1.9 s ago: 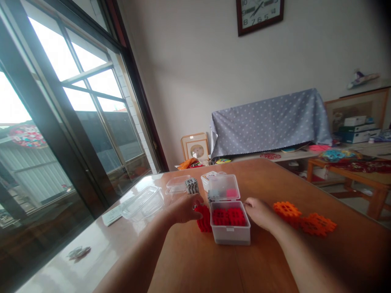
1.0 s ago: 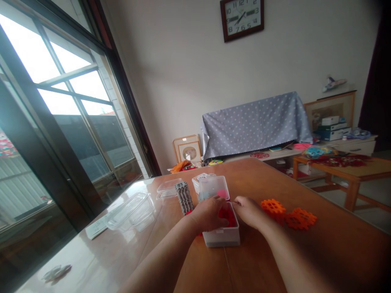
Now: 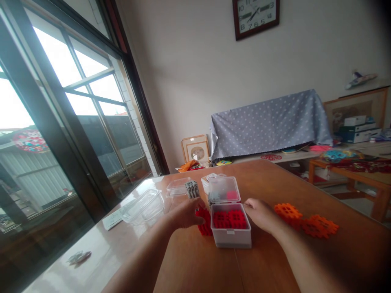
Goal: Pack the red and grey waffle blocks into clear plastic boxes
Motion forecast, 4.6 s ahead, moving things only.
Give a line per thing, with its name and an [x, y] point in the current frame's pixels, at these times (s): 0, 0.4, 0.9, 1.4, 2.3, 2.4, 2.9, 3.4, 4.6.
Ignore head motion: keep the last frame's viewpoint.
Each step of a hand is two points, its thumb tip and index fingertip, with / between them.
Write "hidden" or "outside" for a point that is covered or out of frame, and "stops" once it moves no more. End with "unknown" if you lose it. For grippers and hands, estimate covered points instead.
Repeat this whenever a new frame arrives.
red waffle block: [202, 214] [213, 204] [222, 212] [223, 218] [221, 218] [221, 218] hidden hidden hidden
red waffle block: hidden hidden hidden hidden hidden [201, 206] [231, 213] [223, 218] hidden
left hand: [200, 222]/[205, 209] [213, 212]/[215, 202] [222, 222]/[225, 212] [216, 217]/[221, 221] unknown

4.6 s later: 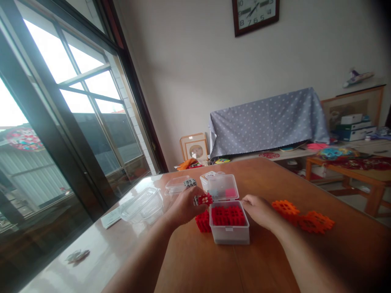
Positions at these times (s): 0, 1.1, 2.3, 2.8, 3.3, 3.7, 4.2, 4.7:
clear plastic box with hinged lid: [229, 220] [229, 220] [229, 220] [229, 220] [229, 220] [229, 220] [211, 230] [199, 238]
stack of red waffle blocks: [203, 222] [203, 222] [203, 222] [199, 222] [197, 235] [195, 247] [184, 291] outside
red waffle block: [203, 199] [228, 211] [219, 212] hidden hidden hidden hidden hidden
left hand: [204, 207]/[204, 198] [234, 224]/[228, 208] [192, 206]/[192, 208] [205, 237]/[203, 211] unknown
right hand: [240, 202]/[242, 208] [242, 200]/[241, 203] [244, 195]/[244, 201] [242, 195]/[243, 199] [242, 195]/[244, 202] [238, 202]/[244, 214] [225, 224]/[226, 230] [219, 230]/[219, 235]

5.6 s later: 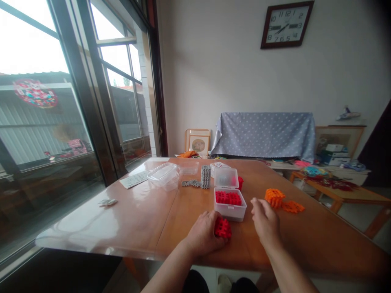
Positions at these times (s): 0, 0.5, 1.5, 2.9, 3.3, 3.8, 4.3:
red waffle block: hidden hidden hidden [223, 215] [228, 193] [222, 197] [220, 196]
left hand: [224, 241]/[221, 223] [222, 236]/[222, 224] [224, 235]/[219, 214] [220, 229]/[220, 209] [206, 203]/[204, 194] [212, 204]/[217, 196] [214, 205]/[219, 199]
right hand: [253, 200]/[250, 205] [222, 230]/[219, 219] [232, 230]/[228, 219] [229, 210]/[224, 204] [234, 193]/[233, 190] [228, 200]/[224, 202] [226, 198]/[227, 207]

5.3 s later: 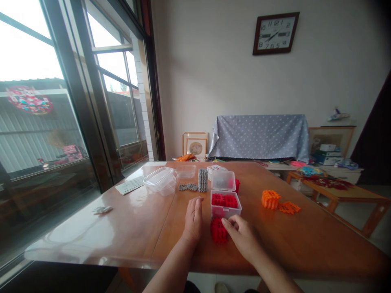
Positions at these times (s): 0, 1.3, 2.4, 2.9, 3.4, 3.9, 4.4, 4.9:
red waffle block: [219, 223] [233, 199] [220, 201] [220, 200] hidden hidden hidden hidden
red waffle block: hidden [220, 227] [220, 227] [220, 227] [220, 227] [219, 227] [219, 225] [229, 207]
left hand: [197, 202]/[204, 200] [202, 202]/[207, 204] [210, 210]/[215, 202] [214, 212]/[217, 203] [215, 212]/[217, 202] [209, 208]/[211, 199] stops
right hand: [225, 222]/[229, 229] [240, 197]/[239, 199] [226, 202]/[227, 210] [225, 202]/[227, 211] [229, 212]/[231, 221] [223, 225]/[224, 228] [224, 221]/[227, 228] [237, 205]/[234, 204]

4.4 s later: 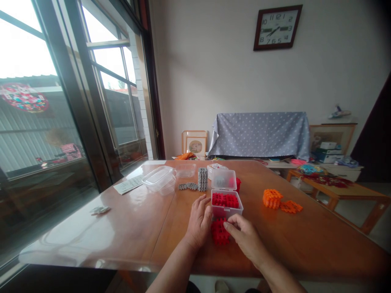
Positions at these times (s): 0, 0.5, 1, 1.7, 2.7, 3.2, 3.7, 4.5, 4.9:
red waffle block: [220, 226] [230, 208] [223, 200] [219, 200] [222, 200] hidden hidden hidden hidden
red waffle block: hidden [220, 229] [220, 229] [220, 229] [220, 229] [220, 229] [222, 228] [226, 219] [233, 204]
left hand: [209, 208]/[211, 200] [208, 207]/[212, 201] [208, 207]/[212, 200] [209, 207]/[213, 200] [210, 208]/[213, 199] [210, 211]/[210, 210] [224, 238]/[218, 225] [223, 231]/[223, 212] [215, 225]/[217, 212]
right hand: [225, 222]/[228, 228] [238, 206]/[235, 204] [230, 198]/[229, 201] [226, 200]/[226, 207] [231, 192]/[231, 200] [250, 201]/[245, 206] [249, 202]/[244, 208] [237, 208]/[228, 206] [242, 202]/[236, 200]

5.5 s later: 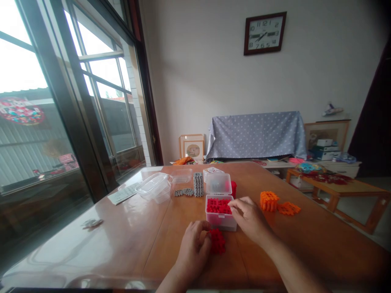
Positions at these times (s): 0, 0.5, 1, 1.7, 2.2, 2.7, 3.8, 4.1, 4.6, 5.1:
red waffle block: hidden hidden hidden hidden [216, 239] [226, 204] [224, 207] [221, 207] stops
left hand: [207, 236]/[211, 231] [207, 236]/[211, 232] [211, 241]/[214, 235] [211, 249]/[213, 231] [214, 253]/[217, 229] [211, 241]/[203, 217] [207, 240]/[209, 226] [208, 240]/[210, 228] [208, 240]/[211, 229] [211, 243]/[212, 230]
right hand: [235, 209]/[229, 207] [236, 207]/[229, 207] [233, 211]/[230, 216] [234, 210]/[229, 207] [222, 231]/[215, 230] [236, 200]/[231, 197] [233, 210]/[225, 212] [230, 210]/[225, 214] stops

